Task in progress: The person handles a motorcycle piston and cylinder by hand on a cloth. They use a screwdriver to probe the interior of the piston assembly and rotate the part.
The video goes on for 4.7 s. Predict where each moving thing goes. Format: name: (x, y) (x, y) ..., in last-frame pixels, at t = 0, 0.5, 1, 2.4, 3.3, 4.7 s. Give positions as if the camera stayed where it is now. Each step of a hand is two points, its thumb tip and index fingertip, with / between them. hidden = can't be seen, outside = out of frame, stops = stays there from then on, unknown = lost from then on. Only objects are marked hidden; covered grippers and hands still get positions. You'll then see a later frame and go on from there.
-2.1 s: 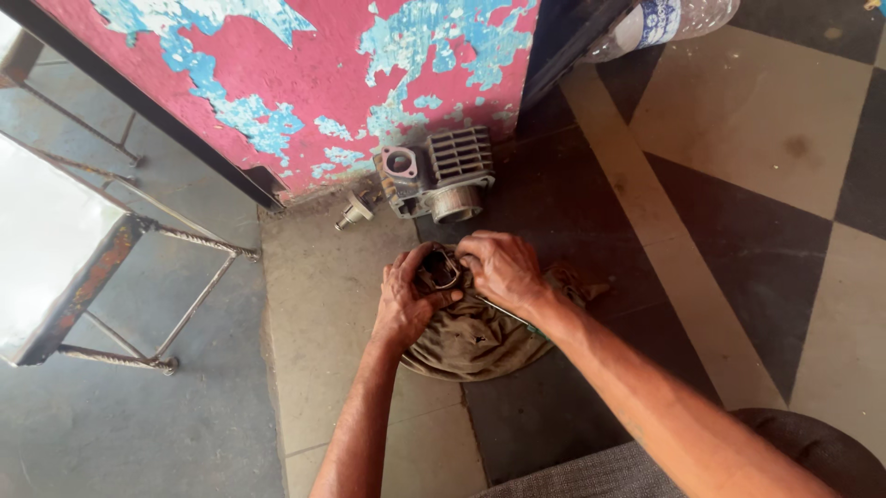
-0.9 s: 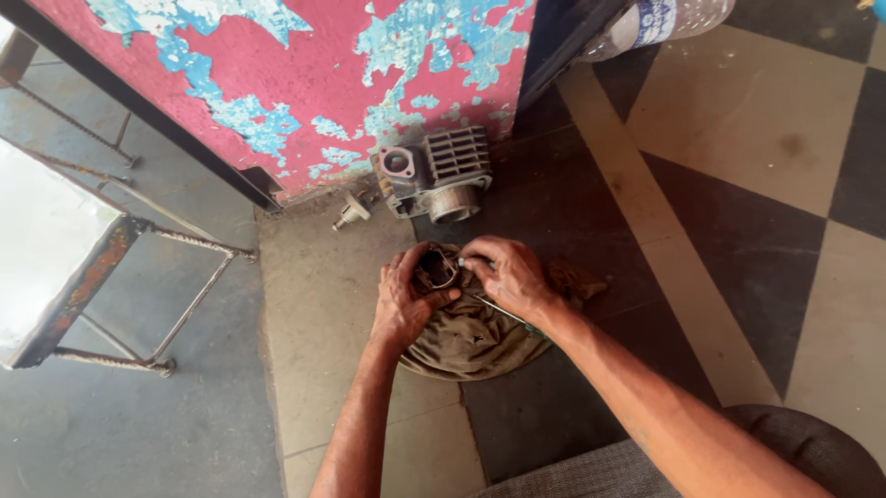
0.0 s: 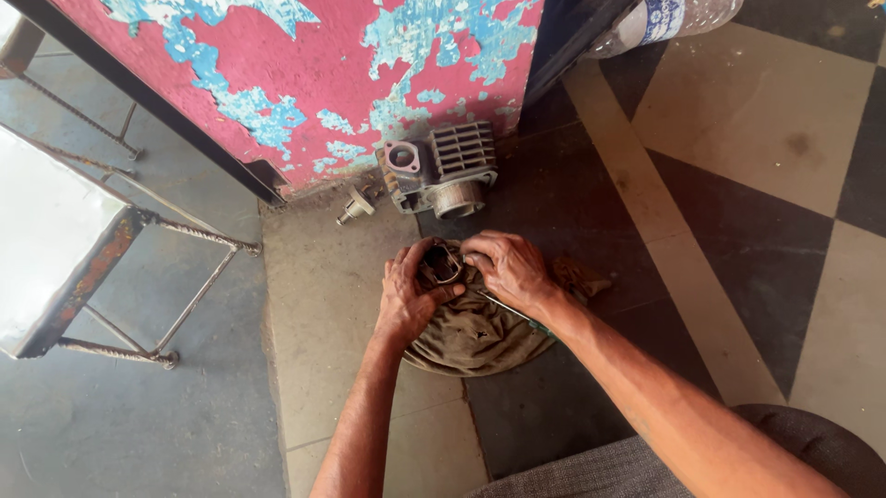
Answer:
small flat metal file: (465, 256) (466, 257) (469, 259) (501, 258) (461, 262) (469, 266)
right hand: (468, 258)/(465, 253) (468, 256)/(464, 248) (472, 264)/(469, 257) (499, 257)/(492, 249) (477, 269)/(463, 257) (477, 267)/(466, 259)

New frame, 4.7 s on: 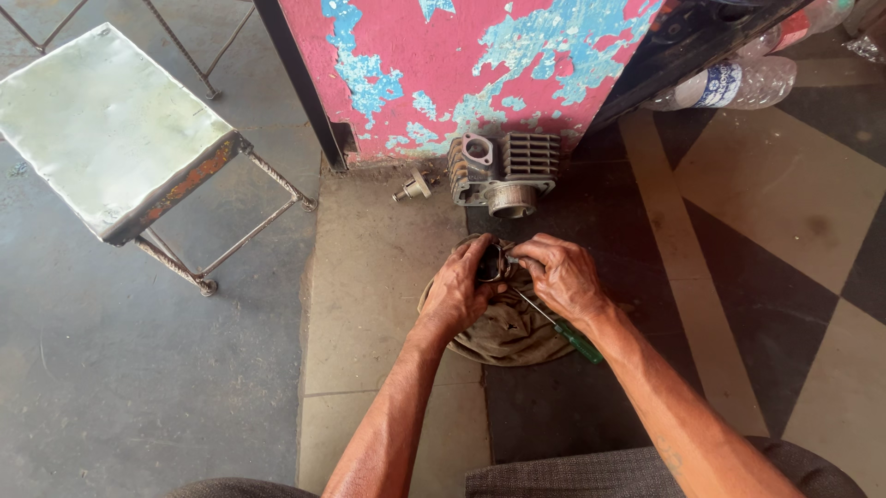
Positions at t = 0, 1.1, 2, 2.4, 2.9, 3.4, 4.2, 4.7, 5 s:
dark metal piston: (490, 263) (484, 264) (485, 261) (484, 260) (485, 259) (493, 264) (504, 261) (531, 227) (524, 220)
small flat metal file: (515, 259) (530, 270) (515, 255) (514, 259) (511, 266) (529, 257) (579, 245) (588, 220) (589, 225)
left hand: (502, 288)/(488, 233) (495, 287)/(484, 231) (497, 291)/(486, 233) (498, 291)/(486, 234) (498, 291)/(484, 234) (509, 295)/(494, 245) (523, 302)/(505, 235) (550, 269)/(536, 192) (550, 260)/(530, 183)
right hand: (523, 261)/(514, 252) (533, 264)/(525, 264) (518, 255)/(514, 245) (513, 260)/(510, 248) (510, 268)/(505, 257) (531, 262)/(524, 249) (583, 252)/(576, 239) (594, 230)/(586, 215) (597, 228)/(595, 217)

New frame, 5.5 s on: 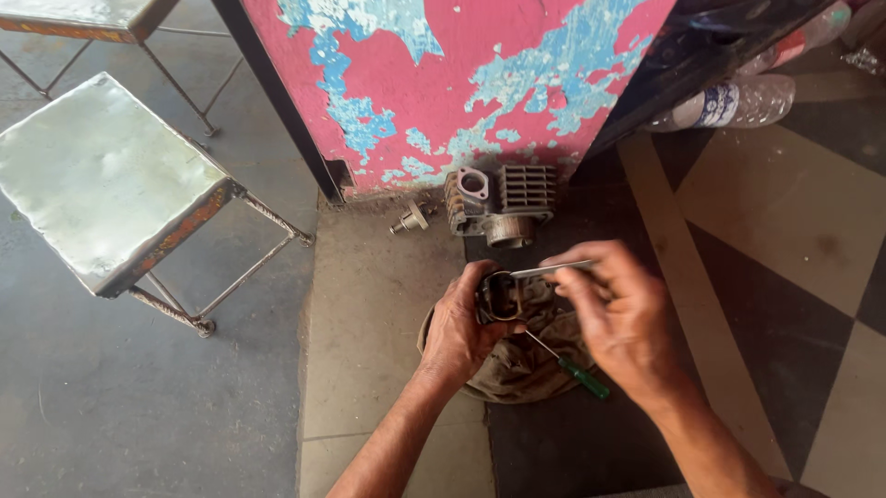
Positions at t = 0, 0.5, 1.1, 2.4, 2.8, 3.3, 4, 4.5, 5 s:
small flat metal file: (551, 268) (507, 302) (501, 311) (504, 313) (503, 314) (504, 295) (505, 299) (502, 303) (498, 308)
left hand: (526, 329)/(495, 266) (510, 339)/(493, 287) (499, 336)/(488, 282) (498, 339)/(490, 283) (495, 339)/(492, 281) (495, 337)/(489, 281) (495, 334)/(488, 278) stops
right hand: (567, 272)/(565, 261) (510, 301)/(500, 290) (506, 310)/(494, 303) (511, 309)/(501, 300) (511, 309)/(500, 302) (512, 297)/(505, 289) (512, 299)/(503, 290) (515, 300)/(501, 294) (507, 296)/(497, 289)

